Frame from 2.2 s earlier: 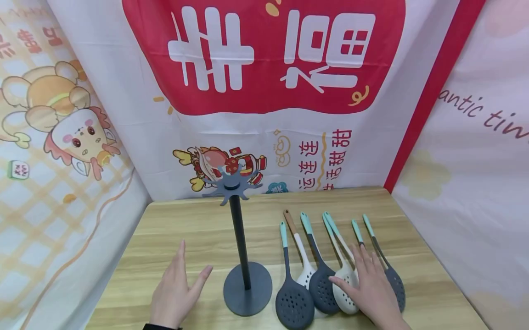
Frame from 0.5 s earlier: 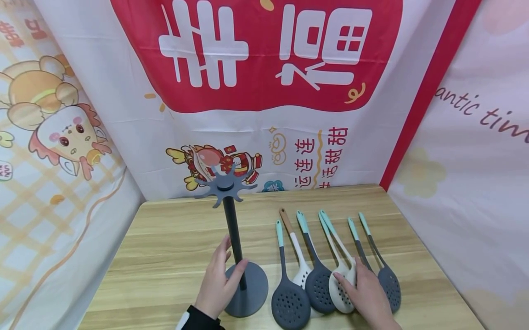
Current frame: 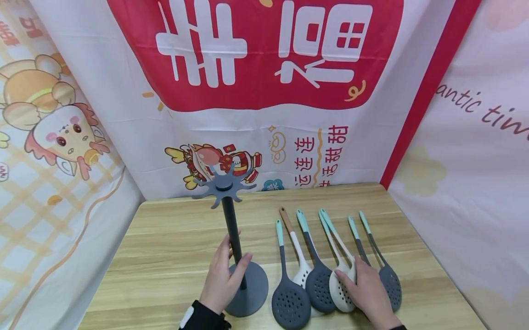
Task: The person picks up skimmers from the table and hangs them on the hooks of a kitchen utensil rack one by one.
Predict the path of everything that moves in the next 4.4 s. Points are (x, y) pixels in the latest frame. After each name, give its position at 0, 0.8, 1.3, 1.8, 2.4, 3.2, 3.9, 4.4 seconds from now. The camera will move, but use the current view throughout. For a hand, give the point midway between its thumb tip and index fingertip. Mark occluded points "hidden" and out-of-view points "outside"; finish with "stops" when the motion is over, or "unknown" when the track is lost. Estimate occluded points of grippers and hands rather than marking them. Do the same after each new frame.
right hand: (342, 262) (339, 257) (338, 261) (337, 258) (332, 253) (339, 251) (340, 247) (340, 241)

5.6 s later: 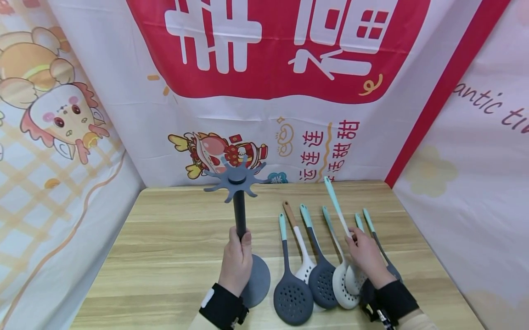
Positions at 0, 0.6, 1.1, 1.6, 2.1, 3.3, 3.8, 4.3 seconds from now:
white skimmer with mint handle: (349, 236) (347, 233) (347, 232) (345, 230) (343, 229) (339, 230) (336, 229) (332, 229)
right hand: (344, 232) (342, 229) (341, 229) (340, 227) (338, 226) (333, 226) (330, 226) (327, 227)

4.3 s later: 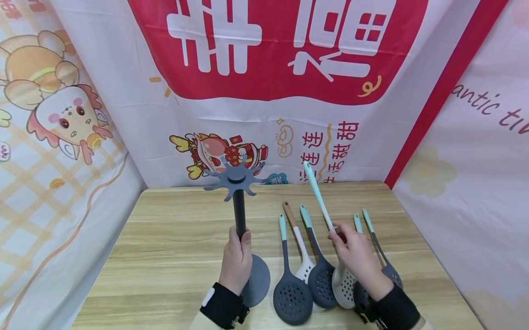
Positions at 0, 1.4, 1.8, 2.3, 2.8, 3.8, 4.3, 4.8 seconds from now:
white skimmer with mint handle: (331, 229) (327, 230) (325, 228) (322, 227) (318, 227) (310, 229) (305, 228) (302, 228)
right hand: (326, 227) (319, 229) (318, 229) (315, 228) (311, 230) (304, 232) (299, 232) (296, 232)

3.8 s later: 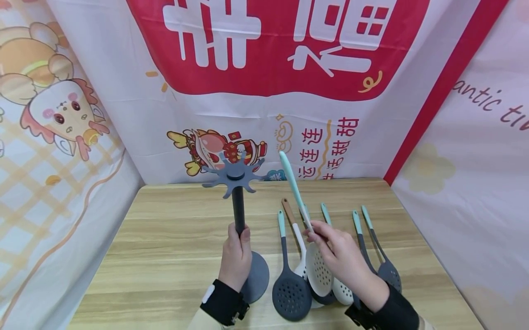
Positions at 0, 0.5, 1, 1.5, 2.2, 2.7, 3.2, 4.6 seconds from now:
white skimmer with mint handle: (309, 226) (304, 225) (301, 225) (298, 225) (295, 227) (292, 228) (282, 229) (266, 224)
right hand: (303, 229) (298, 230) (296, 229) (292, 229) (290, 231) (287, 233) (278, 239) (258, 231)

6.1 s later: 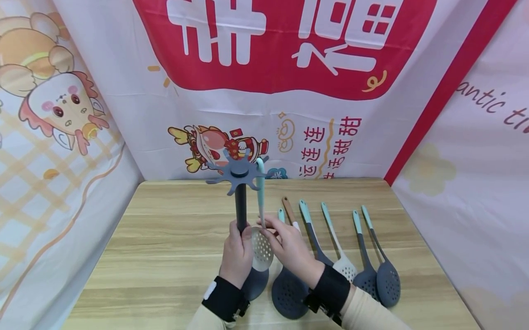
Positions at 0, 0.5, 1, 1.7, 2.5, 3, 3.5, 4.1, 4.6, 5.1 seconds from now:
right hand: (256, 224) (264, 229) (276, 236) (280, 244) (281, 250) (280, 251) stops

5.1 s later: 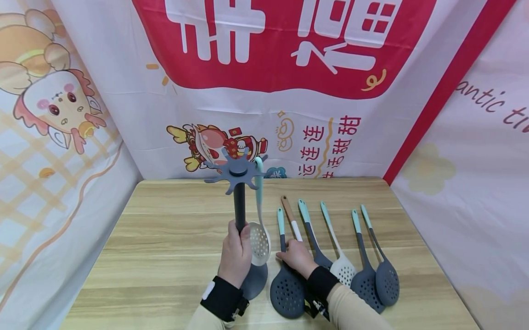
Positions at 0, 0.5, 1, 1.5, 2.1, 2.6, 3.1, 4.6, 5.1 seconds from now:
large dark gray skimmer with mint handle: (284, 264) (285, 263) (285, 262) (285, 261) (289, 254) (293, 251) (294, 237) (287, 234) (284, 235)
right hand: (276, 253) (278, 250) (277, 249) (278, 248) (282, 238) (283, 231) (285, 221) (279, 230) (277, 232)

